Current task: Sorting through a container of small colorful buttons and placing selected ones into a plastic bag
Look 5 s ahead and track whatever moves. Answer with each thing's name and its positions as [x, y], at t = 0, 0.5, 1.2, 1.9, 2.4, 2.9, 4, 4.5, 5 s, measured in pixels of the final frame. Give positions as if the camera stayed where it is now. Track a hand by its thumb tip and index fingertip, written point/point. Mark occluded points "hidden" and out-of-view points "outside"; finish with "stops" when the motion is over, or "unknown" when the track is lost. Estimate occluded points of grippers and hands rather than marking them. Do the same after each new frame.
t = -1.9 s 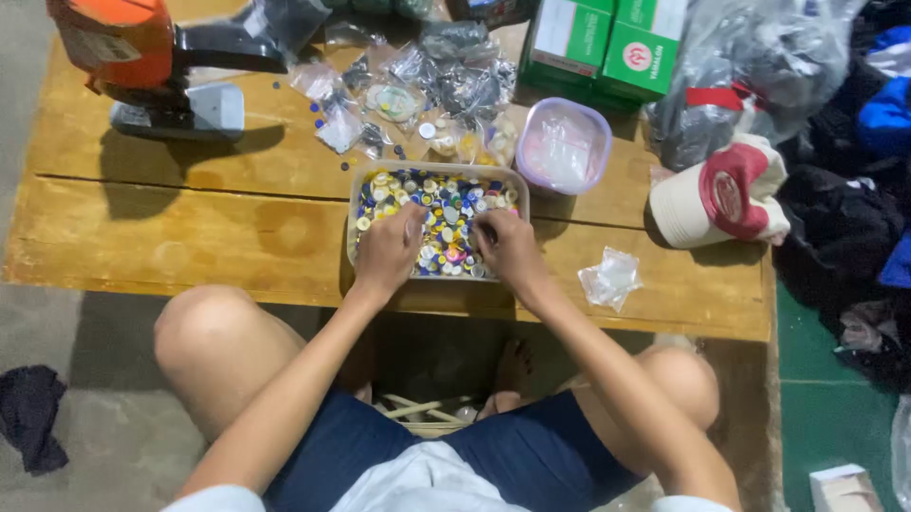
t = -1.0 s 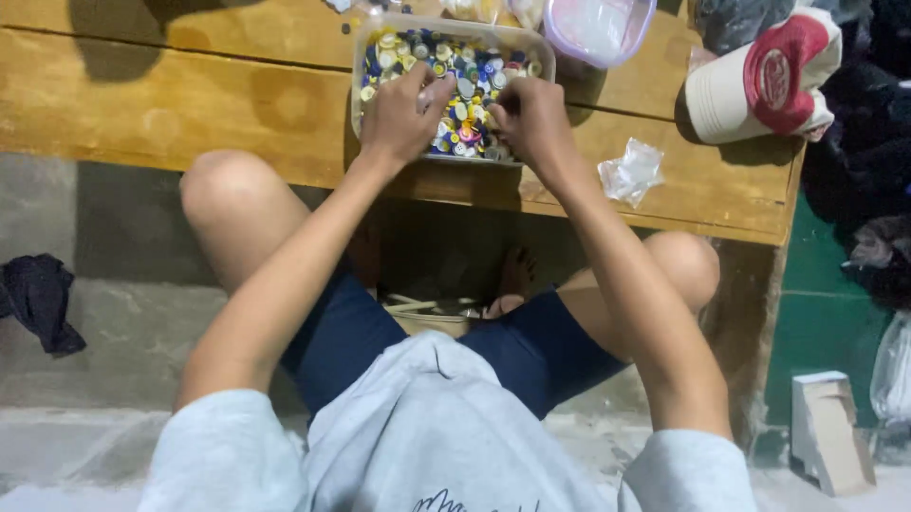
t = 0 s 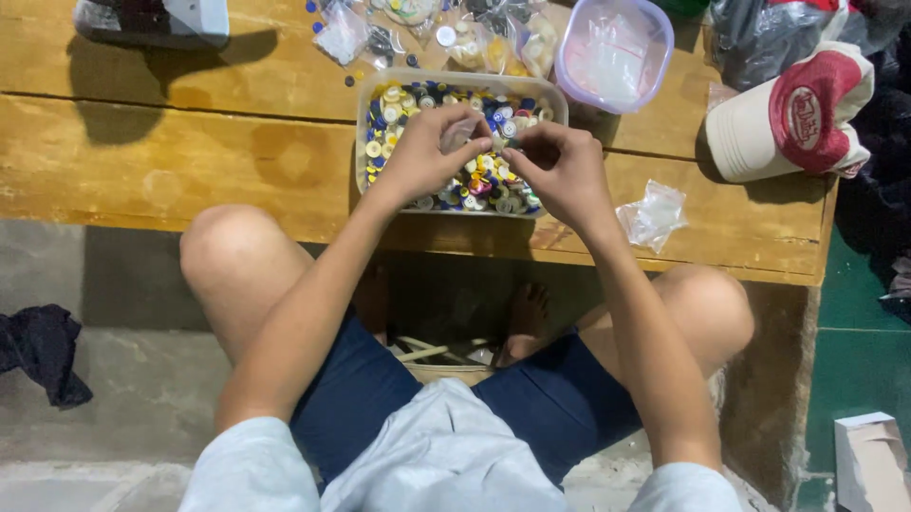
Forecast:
small clear plastic bag: [458, 134] [453, 134] [451, 129] [449, 145] [464, 149] [435, 134] [430, 134] [425, 117] [449, 127]
left hand: [490, 146]/[490, 137] [467, 143]/[464, 129] [475, 139]/[476, 127] [461, 165]/[455, 139] [472, 159]/[474, 147] [440, 149]/[438, 129] [442, 149]/[442, 132] [442, 118]/[445, 115] [475, 114]/[478, 110]
right hand: [503, 153]/[508, 143] [504, 146]/[501, 129] [494, 149]/[482, 129] [508, 154]/[497, 148] [505, 145]/[497, 140] [482, 161]/[478, 143] [464, 173]/[465, 162] [473, 150]/[472, 140] [478, 133]/[475, 127]

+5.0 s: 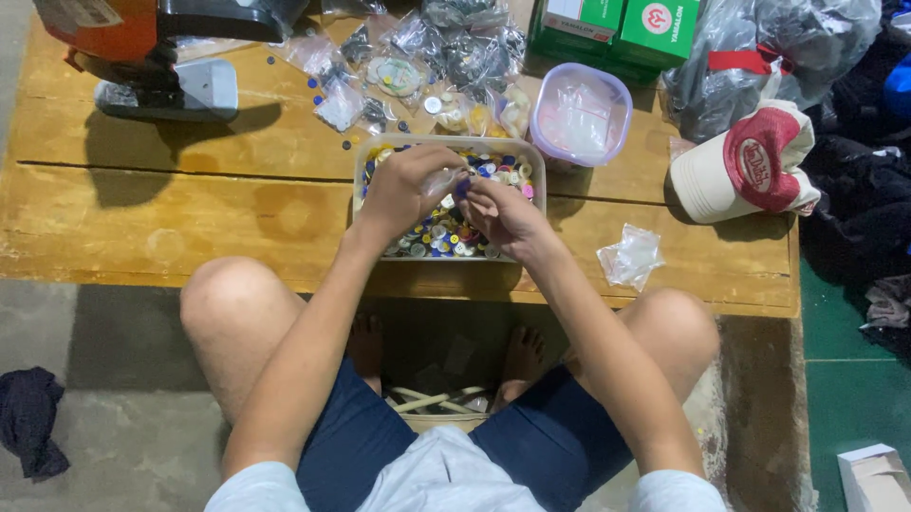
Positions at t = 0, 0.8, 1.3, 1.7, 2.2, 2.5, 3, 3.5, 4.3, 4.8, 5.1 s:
small clear plastic bag: [441, 181] [423, 176] [422, 178] [428, 183] [423, 170] [423, 165] [441, 187] [428, 175] [450, 184] [456, 191] [458, 184]
small blue button: [463, 186] [479, 181] [484, 185] hidden hidden hidden [473, 207] [483, 203] [476, 181] stops
left hand: [463, 169]/[466, 166] [432, 184]/[432, 171] [425, 189]/[423, 174] [434, 188]/[434, 186] [443, 168]/[442, 168] [459, 161]/[459, 156] [474, 180]/[480, 179] [452, 171]/[437, 179] [479, 210]/[461, 178] [465, 184]/[461, 164] [485, 202]/[470, 166]
right hand: [467, 186]/[465, 182] [489, 189]/[476, 164] [482, 168]/[476, 158] [489, 188]/[493, 191] [485, 192]/[486, 188] [476, 180]/[469, 194] [470, 171]/[473, 180] [493, 211]/[468, 195] [502, 188]/[473, 155] [488, 178]/[472, 156] [482, 178]/[472, 156]

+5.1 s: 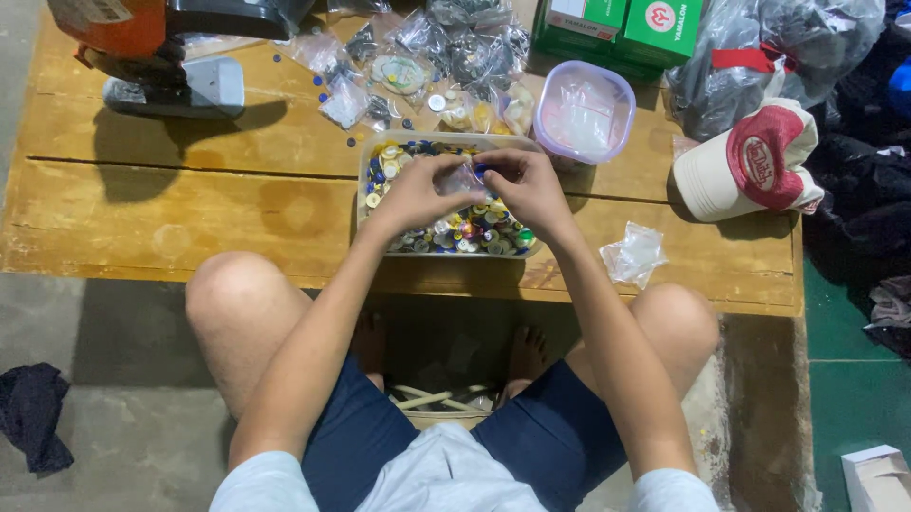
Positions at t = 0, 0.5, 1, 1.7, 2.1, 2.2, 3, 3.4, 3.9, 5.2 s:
small clear plastic bag: [460, 179] [462, 178] [460, 184] [473, 143] [478, 147] stops
left hand: [487, 197]/[472, 162] [471, 186]/[474, 157] [476, 165]/[485, 157] [456, 157]/[455, 141] [458, 157]/[459, 136] [460, 160]/[459, 137] [468, 164]/[466, 149] [464, 168]/[467, 151] [472, 161]/[472, 148] [471, 172]/[474, 147]
right hand: [484, 173]/[474, 152] [498, 172]/[470, 153] [488, 155]/[487, 139] [502, 135]/[491, 142] [480, 157]/[475, 140] [479, 156]/[474, 141] [476, 158]/[480, 144] [470, 161]/[473, 150] [475, 151]/[480, 134] [474, 165]/[477, 148]

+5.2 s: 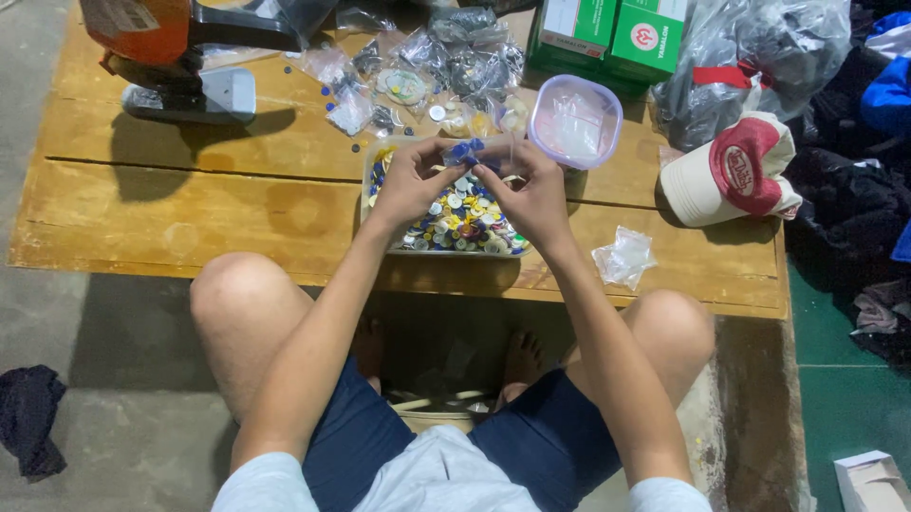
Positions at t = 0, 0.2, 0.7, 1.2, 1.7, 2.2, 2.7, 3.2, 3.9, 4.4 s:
small clear plastic bag: [475, 152] [475, 155] [478, 157] [478, 157] [476, 157] [474, 153] [458, 143] [462, 150] stops
left hand: [470, 171]/[472, 148] [471, 173]/[473, 151] [475, 171]/[478, 156] [479, 163]/[473, 152] [473, 161]/[469, 150] [463, 152]/[457, 143] [469, 170]/[441, 135] [469, 168]/[456, 137] [468, 166]/[462, 138] [474, 166]/[469, 153]
right hand: [472, 163]/[476, 147] [476, 166]/[479, 153] [476, 161]/[481, 154] [477, 170]/[482, 152] [477, 166]/[483, 161] [491, 148]/[500, 159] [496, 148]/[502, 140] [479, 167]/[485, 159] stops

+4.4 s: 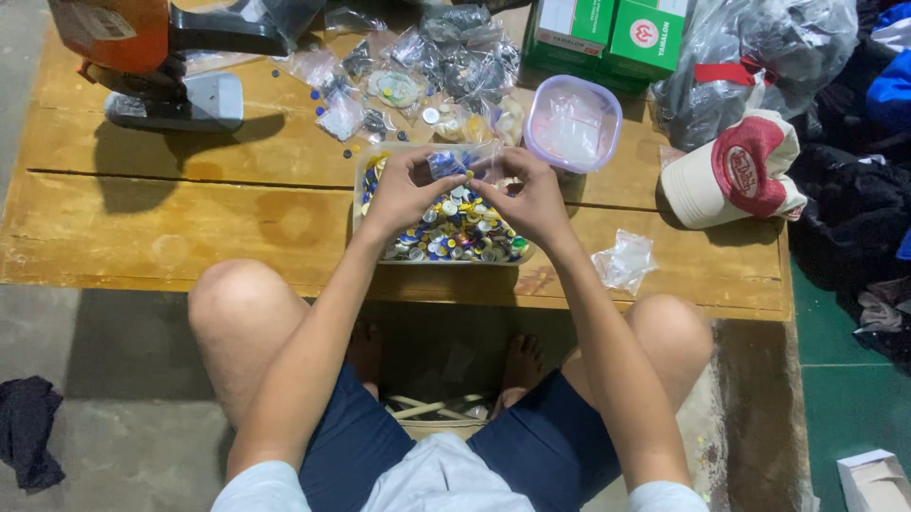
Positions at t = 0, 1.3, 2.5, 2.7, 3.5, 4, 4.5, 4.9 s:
small clear plastic bag: [461, 162] [464, 155] [462, 160] [460, 160] [456, 159] [453, 168] [445, 180] [447, 187]
left hand: [468, 177]/[463, 163] [458, 166]/[454, 130] [464, 175]/[459, 143] [461, 169]/[453, 140] [450, 169]/[445, 153] [463, 179]/[442, 173] [449, 190]/[434, 174] [456, 205]/[465, 182]
right hand: [469, 181]/[474, 166] [466, 169]/[469, 154] [463, 178]/[474, 171] [461, 174]/[469, 163] [469, 175]/[473, 166] [461, 184]/[478, 178] [473, 205]/[477, 195] [476, 190]/[470, 181]

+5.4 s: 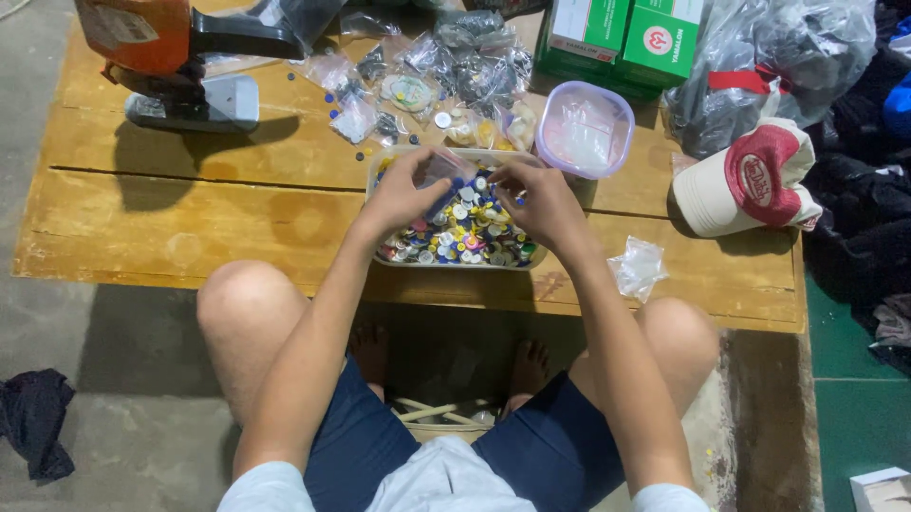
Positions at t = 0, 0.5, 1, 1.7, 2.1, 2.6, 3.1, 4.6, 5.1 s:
small clear plastic bag: [446, 176] [427, 155] [441, 185] [434, 181] [435, 188] [435, 172] [435, 172] [444, 168] [449, 173]
left hand: [453, 185]/[455, 159] [454, 163]/[443, 144] [458, 201]/[446, 189] [449, 203]/[428, 184] [438, 209]/[428, 191] [454, 196]/[435, 164] [456, 185]/[428, 158] [461, 182]/[450, 160] [464, 192]/[453, 166]
right hand: [497, 195]/[489, 178] [456, 234]/[449, 228] [476, 219]/[475, 217] [489, 217]/[484, 210] [474, 223]/[469, 212] [479, 211]/[476, 200] [476, 218]/[473, 207] [491, 202]/[490, 198] [479, 203]/[484, 191]

